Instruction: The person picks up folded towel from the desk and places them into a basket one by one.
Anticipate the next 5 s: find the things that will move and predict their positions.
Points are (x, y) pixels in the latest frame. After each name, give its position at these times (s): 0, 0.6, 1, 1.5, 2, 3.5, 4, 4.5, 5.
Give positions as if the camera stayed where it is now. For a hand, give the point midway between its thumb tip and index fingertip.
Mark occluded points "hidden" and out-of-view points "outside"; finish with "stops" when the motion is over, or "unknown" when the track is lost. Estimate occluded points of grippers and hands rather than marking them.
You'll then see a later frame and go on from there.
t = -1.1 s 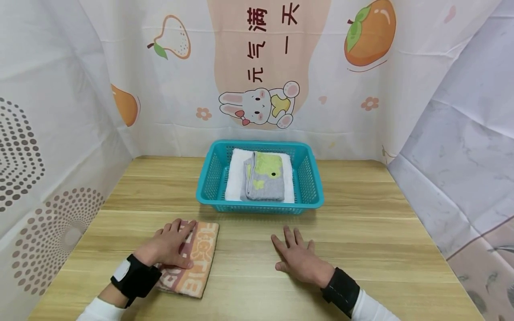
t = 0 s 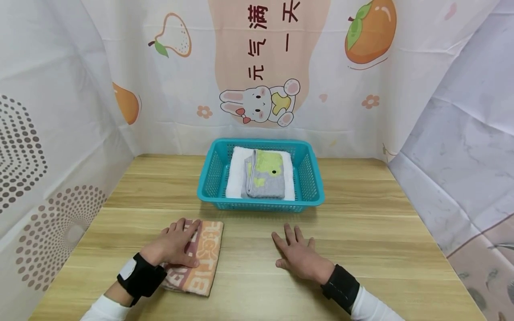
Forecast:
folded orange and mauve lettered towel: (194, 257) (197, 258) (198, 258) (200, 259) (202, 259) (209, 261) (210, 261) (216, 262) (222, 263)
left hand: (202, 244) (205, 245) (206, 245) (209, 246) (210, 246) (217, 247) (218, 247) (224, 248) (230, 249)

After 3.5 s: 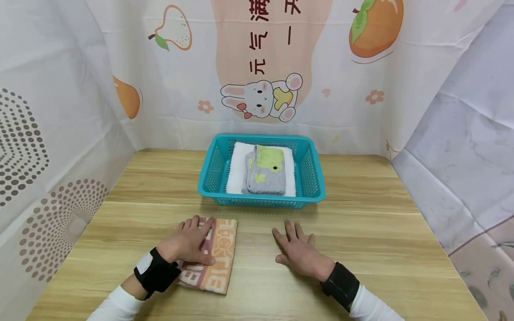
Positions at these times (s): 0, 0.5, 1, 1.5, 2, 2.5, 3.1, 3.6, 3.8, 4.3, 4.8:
folded orange and mauve lettered towel: (209, 255) (210, 255) (216, 256) (222, 257) (225, 258) (227, 258) (238, 260) (243, 259) (243, 269) (251, 266) (256, 249)
left hand: (217, 242) (218, 242) (224, 243) (230, 244) (232, 245) (236, 245) (245, 246) (231, 244) (237, 249) (244, 246) (254, 246)

